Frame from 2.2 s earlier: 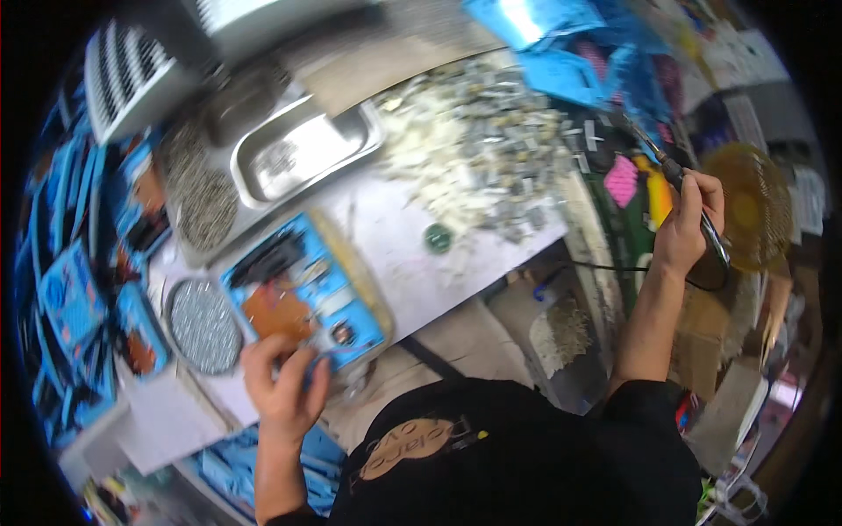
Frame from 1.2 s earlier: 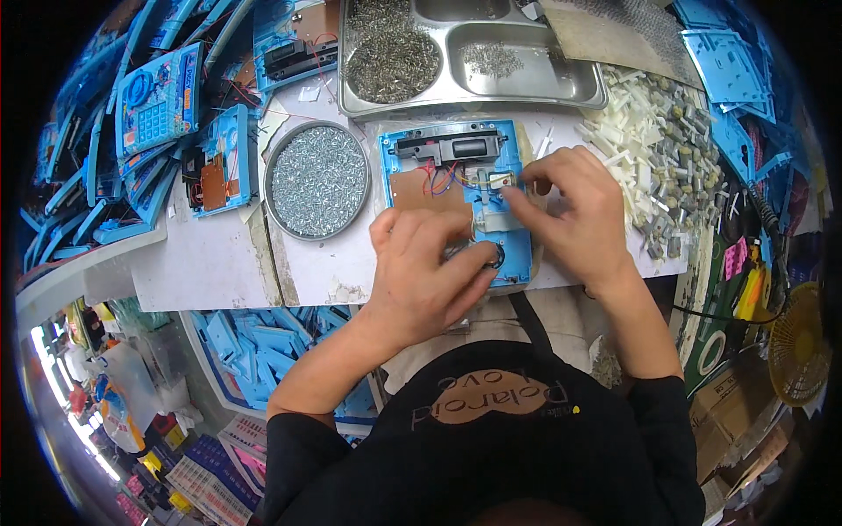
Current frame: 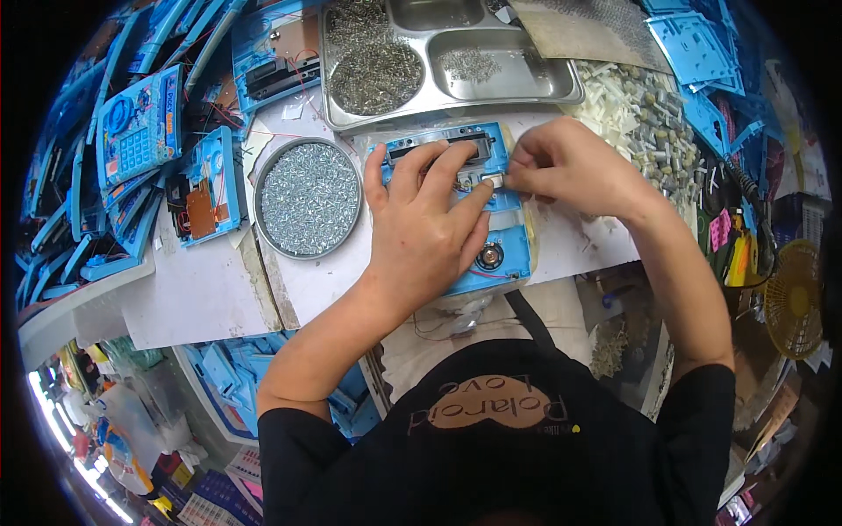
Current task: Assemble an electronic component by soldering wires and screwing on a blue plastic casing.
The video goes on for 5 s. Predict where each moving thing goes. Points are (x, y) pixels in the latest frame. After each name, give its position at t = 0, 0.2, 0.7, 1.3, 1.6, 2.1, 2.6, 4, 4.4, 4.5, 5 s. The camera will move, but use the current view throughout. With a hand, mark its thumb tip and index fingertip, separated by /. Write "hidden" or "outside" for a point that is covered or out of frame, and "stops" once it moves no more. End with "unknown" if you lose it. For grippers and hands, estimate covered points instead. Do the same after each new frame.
blue plastic back cover: (693, 49) (693, 49) (693, 49) (690, 48) (682, 47) hidden (415, 104) (453, 207) stops
left hand: (475, 217)/(486, 193) (478, 216)/(490, 190) (463, 195)/(466, 175) (473, 181)/(472, 159) (467, 180)/(466, 157) (497, 162)/(477, 107) (367, 125)/(377, 88) (414, 269)/(393, 217) (317, 222)/(309, 220) (312, 206)/(308, 204) (351, 206)/(344, 208)
right hand: (511, 181)/(520, 184) (509, 181)/(517, 187) (501, 184)/(518, 191) (695, 45)/(707, 53) (705, 72)/(711, 73) unknown

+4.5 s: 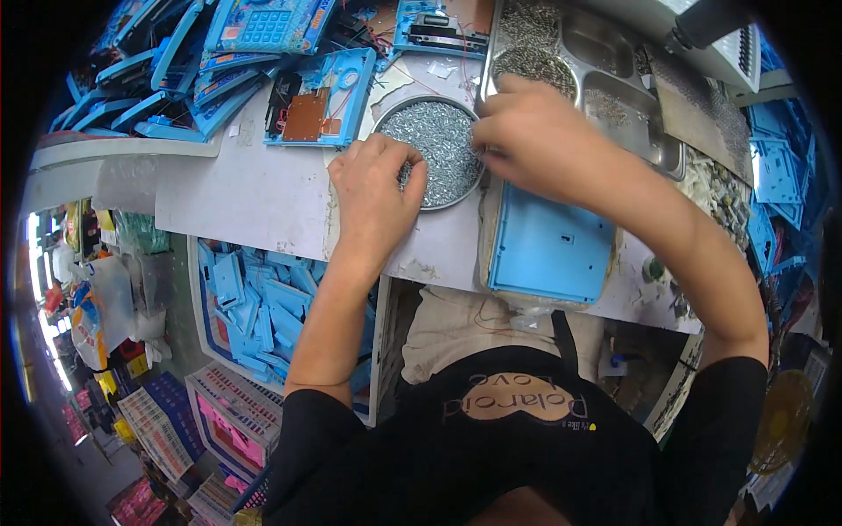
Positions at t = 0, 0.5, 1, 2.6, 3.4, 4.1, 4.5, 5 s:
left hand: (419, 165)/(415, 162) (467, 181)/(458, 179) (497, 171)/(493, 169) (399, 158)/(389, 157) (426, 171)/(413, 177) (582, 225)/(588, 221) (574, 229)/(587, 224) (410, 176)/(401, 171)
right hand: (491, 158)/(491, 146) (449, 136)/(455, 132) (614, 144)/(614, 137) (740, 59)/(740, 43) (621, 195)/(621, 195) (626, 210)/(629, 204) (619, 198)/(622, 193) (624, 201)/(623, 196)

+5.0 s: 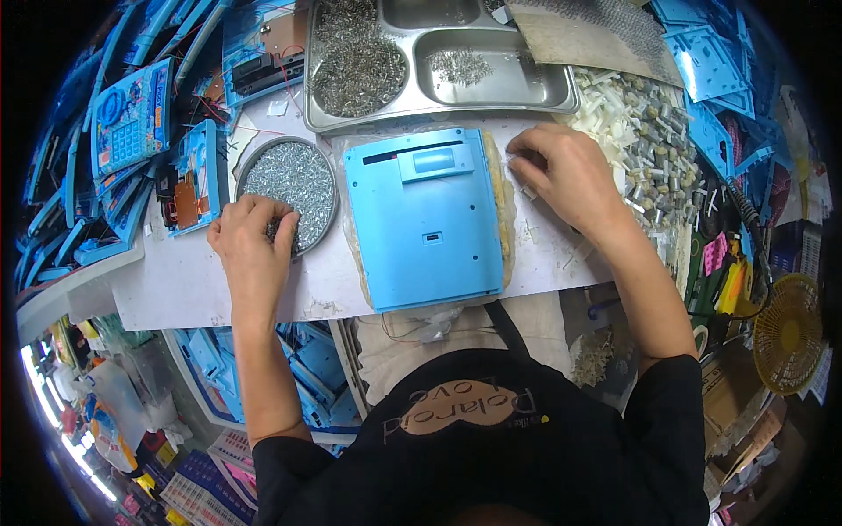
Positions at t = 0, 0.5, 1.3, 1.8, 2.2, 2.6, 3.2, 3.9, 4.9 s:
dark gray electric screwdriver: hidden hidden hidden outside (652, 85) (734, 206) (728, 314) (666, 360) (650, 241)
left hand: (292, 216)/(282, 214) (278, 211)/(273, 210) (290, 226)/(286, 225) (285, 200)/(278, 199) (326, 234)/(321, 228) (456, 231)/(455, 226) (479, 265)/(474, 266) (438, 259)/(429, 257) (447, 262)/(448, 241)
right hand: (525, 158)/(524, 153) (526, 193)/(531, 187) (498, 252)/(493, 220) unknown

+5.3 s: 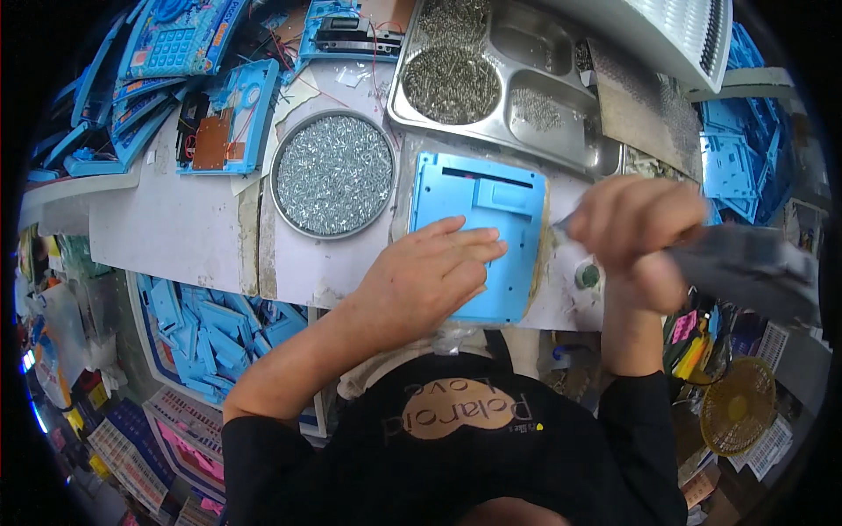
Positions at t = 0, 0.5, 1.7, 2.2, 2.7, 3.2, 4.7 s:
dark gray electric screwdriver: (710, 263) (703, 179) (636, 321) (632, 369) (623, 329) (569, 95) (539, 356)
left hand: (480, 288)/(484, 274) (479, 285)/(483, 272) (459, 272)/(462, 260) (454, 271)/(460, 268) (441, 274)/(444, 270) (449, 270)/(446, 262) (425, 265)/(409, 248)
right hand: (620, 258)/(632, 242) (624, 157)/(637, 156) (534, 322)/(545, 286) (604, 413)/(620, 321) (596, 394)/(588, 280) (456, 93)/(465, 71) (483, 373)/(480, 280)

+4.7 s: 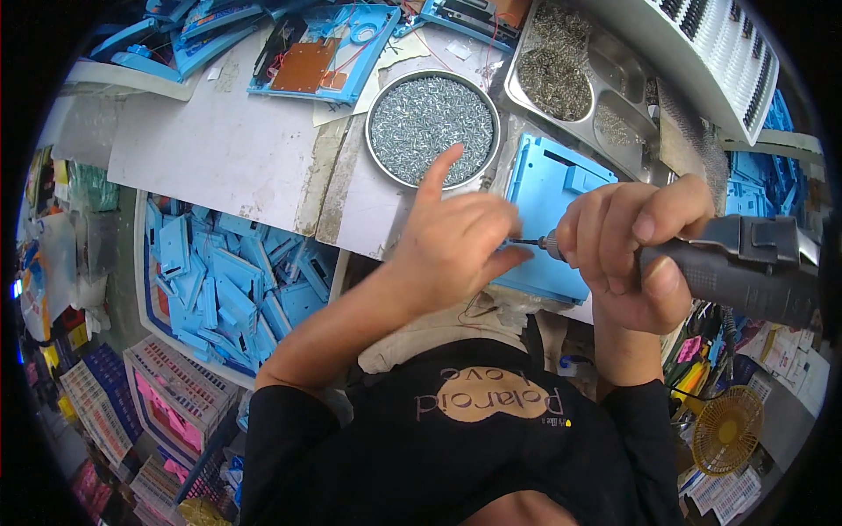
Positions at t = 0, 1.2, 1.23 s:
dark gray electric screwdriver: (704, 270) (696, 321) (696, 321)
left hand: (512, 238)/(506, 216) (505, 267)/(501, 256) (505, 267)/(502, 257)
right hand: (671, 283)/(655, 222) (657, 341)/(656, 264) (653, 338)/(652, 263)

